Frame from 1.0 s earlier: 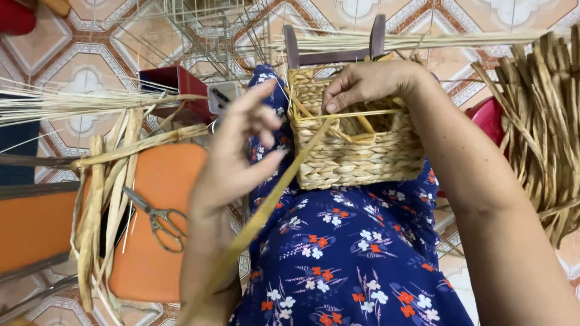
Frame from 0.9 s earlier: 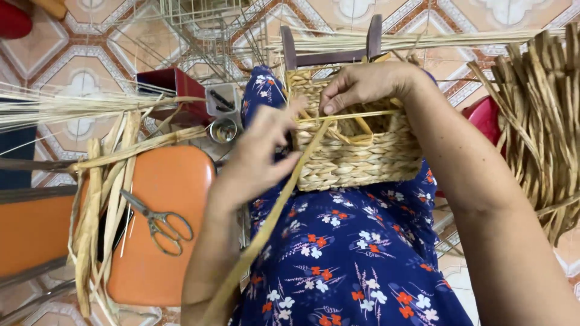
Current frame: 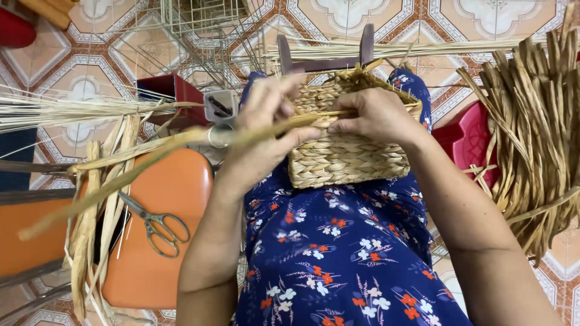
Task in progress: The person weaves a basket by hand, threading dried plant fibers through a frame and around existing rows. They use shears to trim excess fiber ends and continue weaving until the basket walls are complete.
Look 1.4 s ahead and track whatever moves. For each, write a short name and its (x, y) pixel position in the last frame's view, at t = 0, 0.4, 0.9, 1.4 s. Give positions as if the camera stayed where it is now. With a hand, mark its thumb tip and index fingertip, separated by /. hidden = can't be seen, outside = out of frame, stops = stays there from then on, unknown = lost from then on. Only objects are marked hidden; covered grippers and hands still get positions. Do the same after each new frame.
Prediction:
woven rectangular basket: (352, 130) (352, 130) (350, 129) (329, 139)
long flat dried fiber strand: (181, 141) (276, 190) (279, 191) (271, 56)
left hand: (319, 127)/(307, 83) (323, 124)/(317, 120) (336, 136)/(327, 132) (308, 117)/(302, 78)
right hand: (329, 134)/(334, 117) (330, 134)/(334, 116) (329, 128)/(335, 118) (369, 73)/(359, 81)

